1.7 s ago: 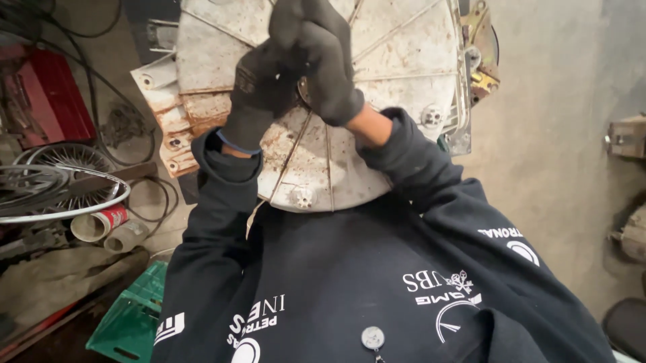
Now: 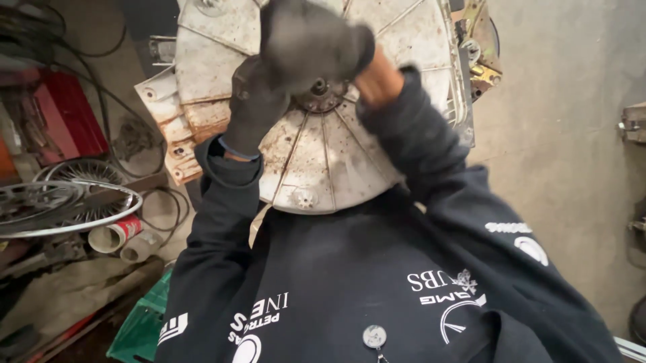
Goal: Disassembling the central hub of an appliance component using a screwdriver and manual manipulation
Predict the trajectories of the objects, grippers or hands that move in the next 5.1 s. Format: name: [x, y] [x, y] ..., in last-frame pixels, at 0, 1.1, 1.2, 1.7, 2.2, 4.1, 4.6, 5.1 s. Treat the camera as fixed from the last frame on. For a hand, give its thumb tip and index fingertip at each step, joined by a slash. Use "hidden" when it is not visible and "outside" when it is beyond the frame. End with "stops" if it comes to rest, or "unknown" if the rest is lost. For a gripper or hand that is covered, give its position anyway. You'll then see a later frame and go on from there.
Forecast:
black-handled screwdriver: hidden hidden hidden hidden hidden hidden [296, 63] [288, 38]
left hand: [288, 68]/[293, 62] [292, 65]/[289, 67] [292, 73]/[289, 77] [286, 74]/[285, 82] [293, 74]/[294, 78] [265, 78]/[263, 78] [285, 81]/[277, 71] [282, 69]/[270, 75]
right hand: [351, 30]/[340, 55] [280, 13]/[282, 20] [262, 3]/[260, 39] outside/[252, 52] [250, 10]/[251, 30] [250, 67]/[292, 79] [264, 89]/[317, 89] [261, 93]/[286, 82]

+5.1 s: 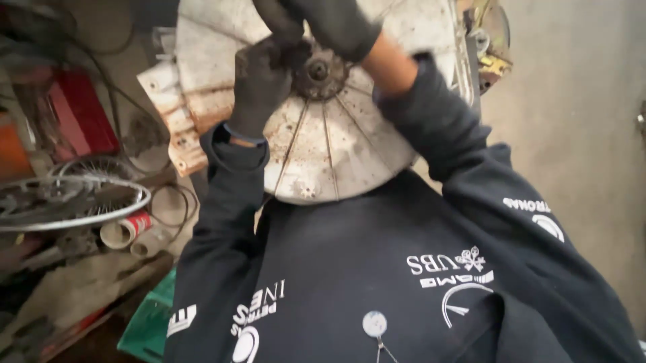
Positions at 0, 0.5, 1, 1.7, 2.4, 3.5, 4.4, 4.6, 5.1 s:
black-handled screwdriver: [293, 32] [285, 36] [293, 31] [295, 40] hidden hidden [377, 22] [383, 16] [388, 26]
left hand: [288, 65]/[276, 71] [282, 74]/[286, 74] [301, 70]/[293, 74] [297, 65]/[282, 83] [259, 54]/[275, 49] [274, 61]/[280, 55] [297, 72]/[301, 73] [304, 73]/[291, 70] [308, 66]/[297, 63]
right hand: [264, 82]/[288, 71] [248, 42]/[287, 53] [273, 43]/[280, 27] [290, 41]/[284, 40] [266, 60]/[282, 34] [296, 42]/[285, 22] outside outside outside

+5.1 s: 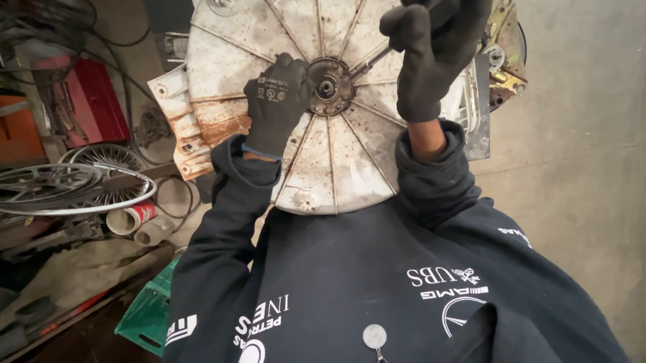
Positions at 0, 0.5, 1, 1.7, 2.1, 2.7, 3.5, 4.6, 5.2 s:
black-handled screwdriver: [398, 42] [399, 42] [394, 42] [396, 42] [395, 46] [368, 61] [347, 97] [363, 93] [353, 91]
small dark bolt: hidden hidden hidden [269, 51] [284, 61] stops
left hand: [316, 70]/[304, 66] [318, 73]/[298, 92] [314, 75]/[299, 87] [265, 55]/[268, 52] [276, 60]/[282, 51] [279, 61]/[285, 52] [351, 98]/[350, 81] [363, 99]/[351, 93] [360, 100]/[343, 89]
right hand: [421, 7]/outside [403, 21]/outside [396, 24]/outside [397, 17]/outside [400, 18]/outside [362, 58]/[385, 16] [359, 117]/[346, 99] [358, 106]/[350, 75] [342, 101]/[359, 83]

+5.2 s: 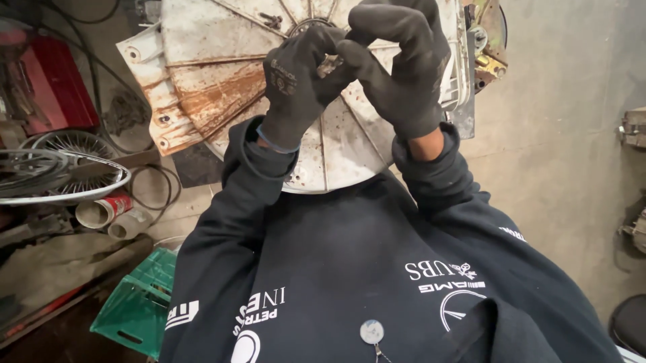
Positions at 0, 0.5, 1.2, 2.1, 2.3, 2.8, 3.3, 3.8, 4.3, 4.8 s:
left hand: [358, 56]/[340, 43] [364, 55]/[340, 41] [353, 55]/[333, 34] [354, 56]/[340, 37] [355, 57]/[336, 31] [358, 53]/[350, 34] [367, 51]/[331, 54] [365, 55]/[332, 45] [370, 44]/[342, 48] [360, 51]/[330, 46]
right hand: [344, 45]/[364, 23] [366, 49]/[358, 48] [343, 61]/[315, 58] [349, 58]/[355, 35] [340, 41]/[355, 26] [361, 42]/[354, 25] [367, 31]/[353, 39] [364, 40]/[360, 43] [383, 40]/[371, 35] [372, 39]/[367, 41]

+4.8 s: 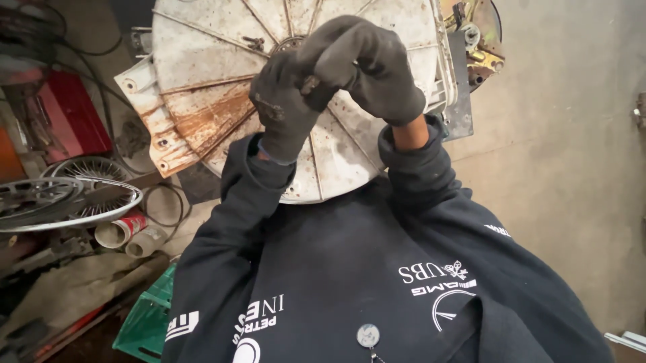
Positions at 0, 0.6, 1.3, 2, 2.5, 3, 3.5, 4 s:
left hand: [332, 73]/[303, 71] [335, 68]/[312, 51] [332, 64]/[312, 45] [342, 79]/[317, 57] [338, 69]/[316, 46] [338, 65]/[316, 61] [349, 68]/[335, 47] [338, 70]/[327, 55]
right hand: [327, 69]/[324, 71] [331, 60]/[317, 50] [317, 55]/[330, 41] [331, 83]/[333, 79] [323, 66]/[321, 52] [321, 57]/[330, 63] [328, 73]/[344, 57] [343, 54]/[329, 46]

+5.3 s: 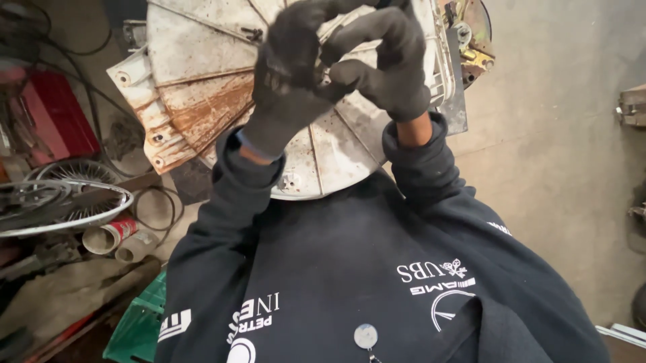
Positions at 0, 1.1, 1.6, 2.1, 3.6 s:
black-handled screwdriver: [331, 45] [328, 41] [331, 36] [324, 42] [392, 29]
left hand: [295, 49]/[313, 25] [331, 51]/[324, 18] [340, 42]/outside [339, 52]/[317, 32] [237, 19]/[242, 6]
right hand: [332, 70]/[342, 42] [326, 45]/[335, 36] [323, 37]/[341, 29] [312, 52]/[329, 35] [421, 6]/outside

